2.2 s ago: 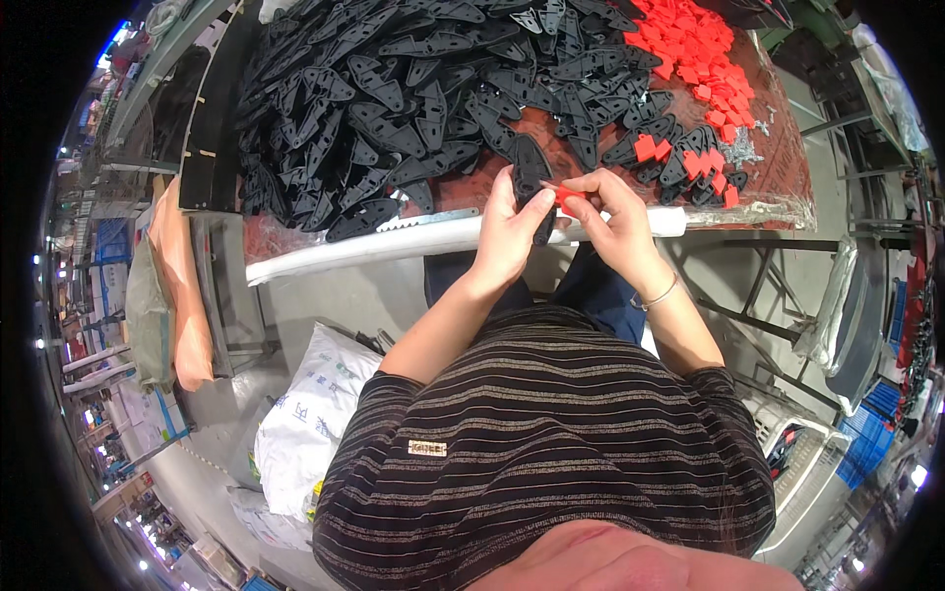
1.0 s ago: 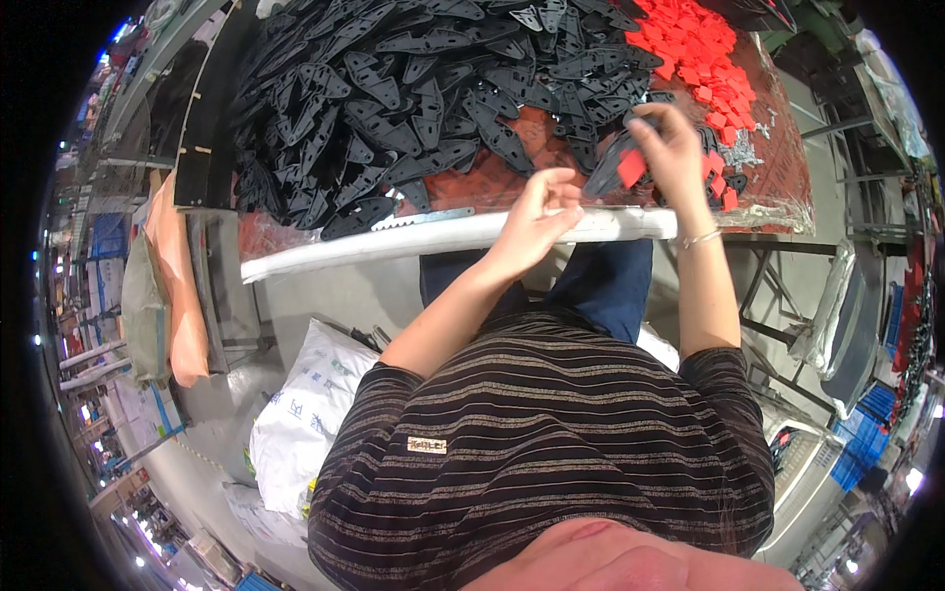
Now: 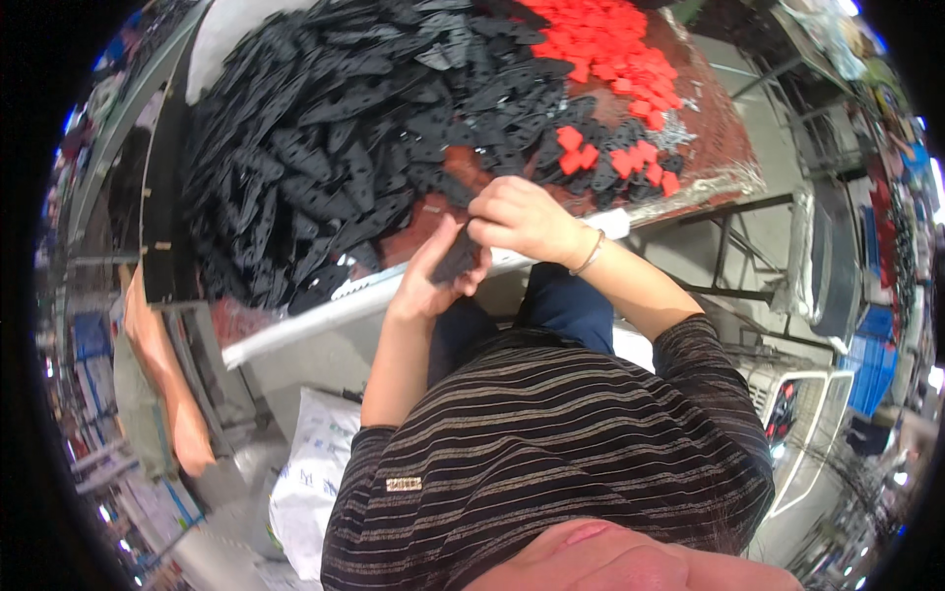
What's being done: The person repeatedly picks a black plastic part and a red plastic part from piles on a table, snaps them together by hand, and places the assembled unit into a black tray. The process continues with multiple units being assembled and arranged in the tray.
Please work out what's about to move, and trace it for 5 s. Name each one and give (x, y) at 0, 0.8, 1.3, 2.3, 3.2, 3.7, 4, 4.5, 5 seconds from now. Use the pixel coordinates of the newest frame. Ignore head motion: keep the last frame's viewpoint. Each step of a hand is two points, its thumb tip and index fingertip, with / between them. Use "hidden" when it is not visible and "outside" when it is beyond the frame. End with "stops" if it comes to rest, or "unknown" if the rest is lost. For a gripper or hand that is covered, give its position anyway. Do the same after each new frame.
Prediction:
black plastic plate: (458, 254) (486, 213) (466, 230) (445, 210) (433, 220) (461, 216) (488, 231) (509, 234) (549, 153)
red plastic clip: hidden hidden hidden (584, 72) (482, 206) (490, 197) (532, 239) (515, 251) (566, 152)
small metal spring: hidden hidden (494, 216) (465, 210) (461, 207) hidden hidden hidden hidden
left hand: (450, 220)/(482, 235) (481, 217)/(491, 200) (494, 231)/(490, 213) (463, 223)/(458, 205) (452, 215)/(449, 202) (484, 207)/(473, 188) (517, 236)/(499, 193) (537, 264)/(492, 198) (506, 231)/(499, 213)
right hand: (491, 232)/(477, 222) (665, 139)/(666, 132) (506, 217)/(505, 208) (583, 77)/(584, 59) (494, 210)/(490, 208) (499, 203)/(496, 198) (489, 184)/(455, 160) (501, 182)/(487, 203) (560, 116)/(560, 108)

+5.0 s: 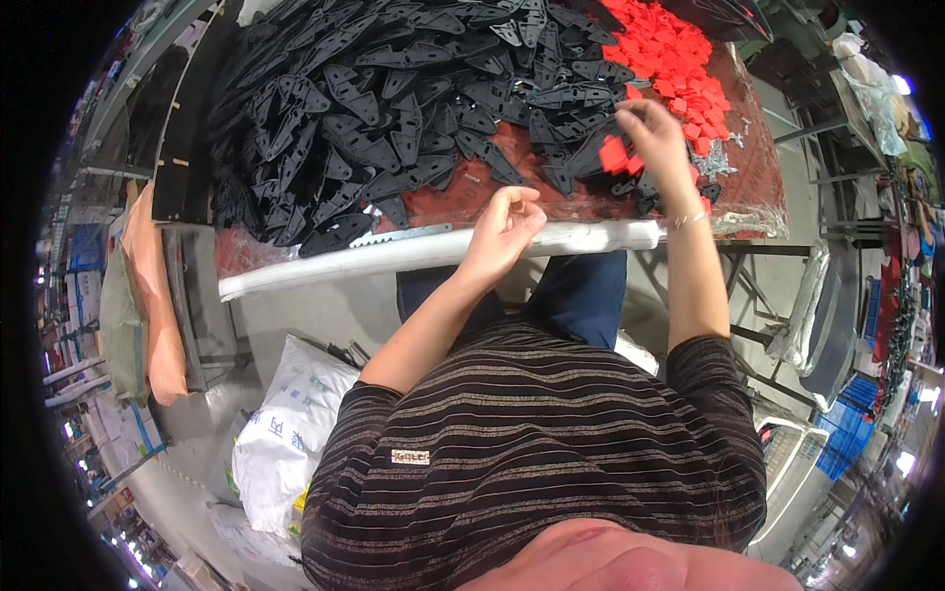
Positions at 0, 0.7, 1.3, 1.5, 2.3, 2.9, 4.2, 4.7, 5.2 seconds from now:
red plastic clip: (613, 154) (610, 132) stops
black plastic plate: (489, 157) (496, 156) (443, 176) (438, 183) (493, 188) (500, 190) (505, 203) (501, 209) (504, 221)
red plastic clip: hidden hidden hidden hidden hidden (705, 119) (548, 198) (540, 209) (546, 228)
small metal spring: hidden hidden hidden (493, 163) (506, 177) (510, 187) (526, 198) hidden hidden
left hand: (541, 216)/(536, 198) (502, 210)/(505, 199) (447, 181)/(450, 171) (449, 186)/(448, 174) (503, 193)/(502, 177) (497, 193)/(498, 177) (508, 202)/(516, 188) (517, 204)/(522, 200) (522, 217)/(525, 212)
right hand: (615, 118)/(616, 111) (512, 173)/(518, 153) (474, 178)/(477, 165) (487, 170)/(488, 162) (517, 180)/(523, 178) (699, 118)/(701, 117) (558, 216)/(549, 205) (552, 225)/(540, 214) (555, 238)/(543, 227)

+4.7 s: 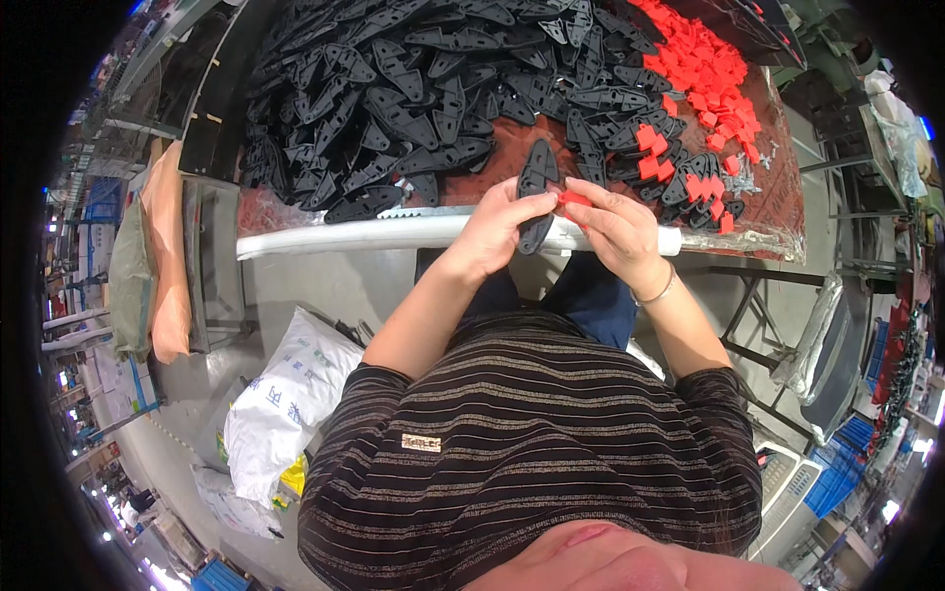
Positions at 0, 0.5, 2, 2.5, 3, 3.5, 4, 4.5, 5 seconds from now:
black plastic plate: (536, 194) (538, 207) (554, 192) (547, 198) (575, 226) (574, 228) (589, 222) (596, 188) (621, 136)
red plastic clip: (573, 199) (576, 219) (577, 208) (573, 212) (594, 252) (587, 258) (585, 235) (606, 202) (633, 136)
left hand: (551, 193)/(555, 190) (553, 206)/(556, 203) (558, 199)/(561, 187) (553, 200)/(558, 186) (583, 233)/(590, 207) (588, 250)/(579, 190) (589, 243)/(587, 191) (588, 212)/(578, 189) (557, 195)/(556, 178)
right hand: (582, 217)/(573, 204) (584, 230)/(575, 217) (569, 214)/(585, 160) (573, 211)/(580, 157) (609, 183)/(615, 126) (592, 188)/(576, 174) (619, 176)/(590, 182) (614, 160)/(613, 142) (690, 114)/(699, 108)

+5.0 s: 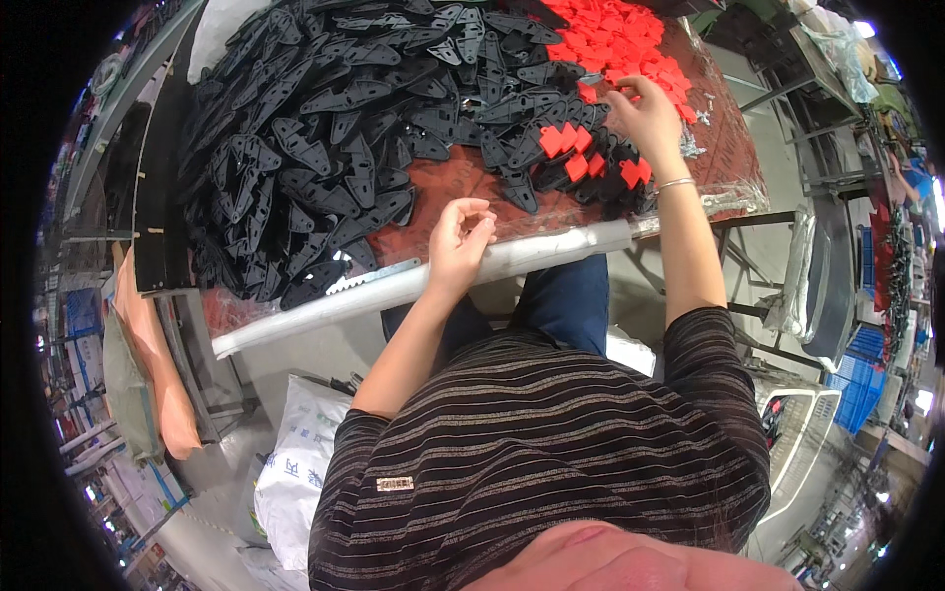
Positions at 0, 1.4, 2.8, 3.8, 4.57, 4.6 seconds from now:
black plastic plate: (518, 188) (519, 234) (466, 206) stops
red plastic clip: hidden hidden hidden hidden (530, 122) (521, 144)
small metal spring: hidden hidden (568, 167) (480, 205) stops
left hand: (491, 223)/(487, 205) (514, 248)/(523, 239) (465, 210)/(472, 198) (470, 210)/(480, 199) (470, 202)/(468, 193) (471, 203)/(469, 194)
right hand: (611, 96)/(620, 85) (546, 207)/(535, 184) (577, 172)/(572, 160) (492, 209)/(496, 201) (536, 137)/(542, 113) (530, 153)/(536, 130)

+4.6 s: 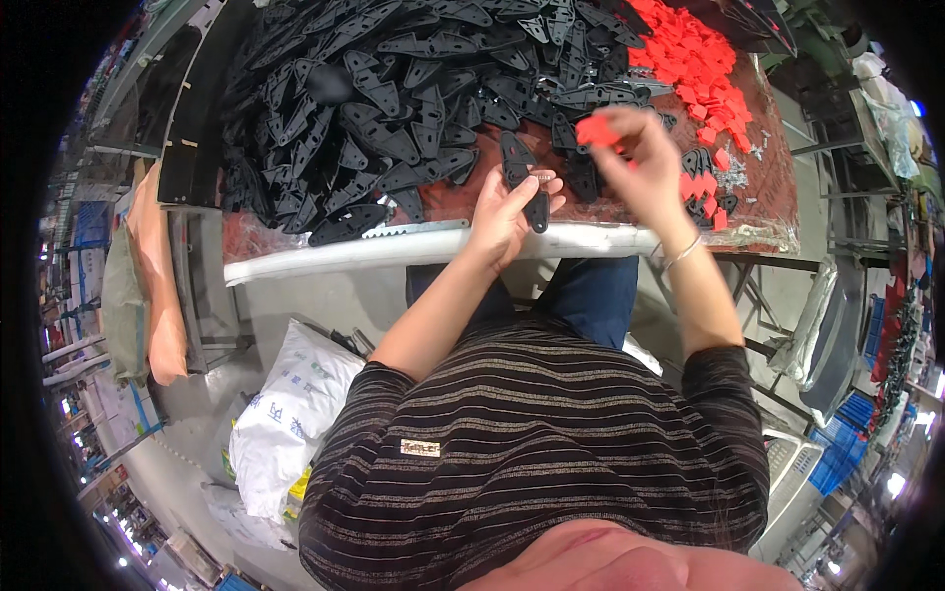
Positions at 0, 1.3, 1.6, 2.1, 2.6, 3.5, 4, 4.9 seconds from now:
black plastic plate: (524, 180) (528, 194) (557, 206) (552, 221) (581, 191) hidden hidden hidden
red plastic clip: (596, 131) (560, 206) (581, 231) (568, 252) (586, 212) hidden hidden hidden
stack of black-and-red assembled units: hidden hidden hidden hidden hidden (631, 137) (638, 123) (595, 127)
left hand: (533, 177)/(530, 168) (550, 205)/(546, 175) (579, 219)/(571, 177) (567, 237)/(549, 184) (581, 204)/(575, 166) (629, 153)/(619, 91) (635, 89)/(618, 98) (580, 151)/(578, 96)
right hand: (603, 142)/(614, 122) (568, 224)/(597, 176) (580, 182)/(559, 148) (566, 194)/(561, 173) (625, 170)/(605, 148) (617, 173)/(651, 156) (611, 125)/(668, 141) (575, 171)/(640, 114)

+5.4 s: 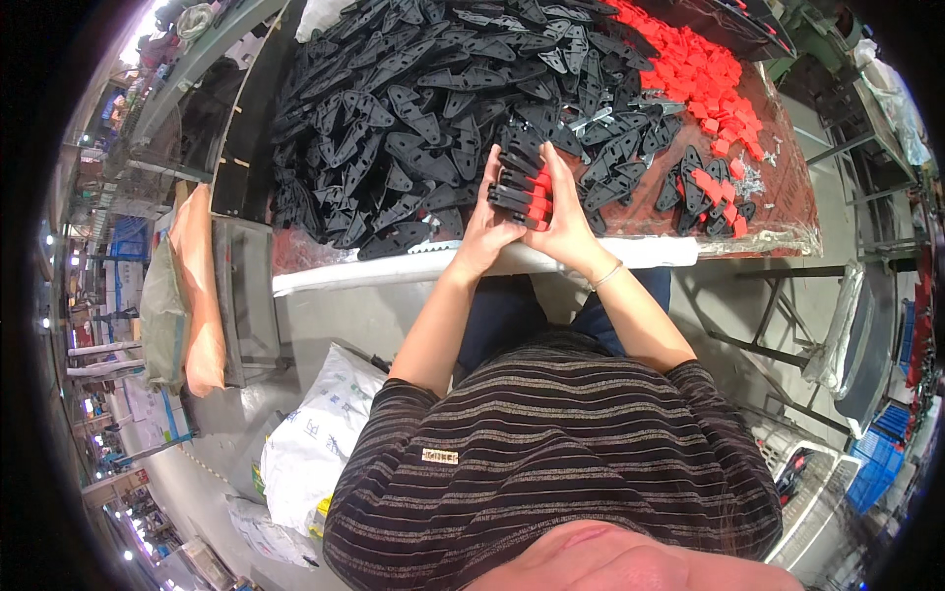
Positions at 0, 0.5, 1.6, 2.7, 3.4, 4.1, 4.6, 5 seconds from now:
stack of black-and-red assembled units: (521, 186) (524, 176) (584, 222) (716, 82) (769, 69) (753, 19) (742, 0) outside
left hand: (525, 225)/(499, 150) (555, 212)/(509, 138) (585, 259)/(570, 189) (730, 79)/(689, 82) (776, 71)/(741, 63) outside/(752, 24) outside/(757, 15) outside
right hand: (519, 224)/(551, 145) (516, 221)/(545, 141) (557, 274)/(598, 177) (722, 98)/(723, 64) (770, 82)/(784, 55) (770, 46)/(758, 2) (766, 28)/outside (790, 144)/(799, 96)

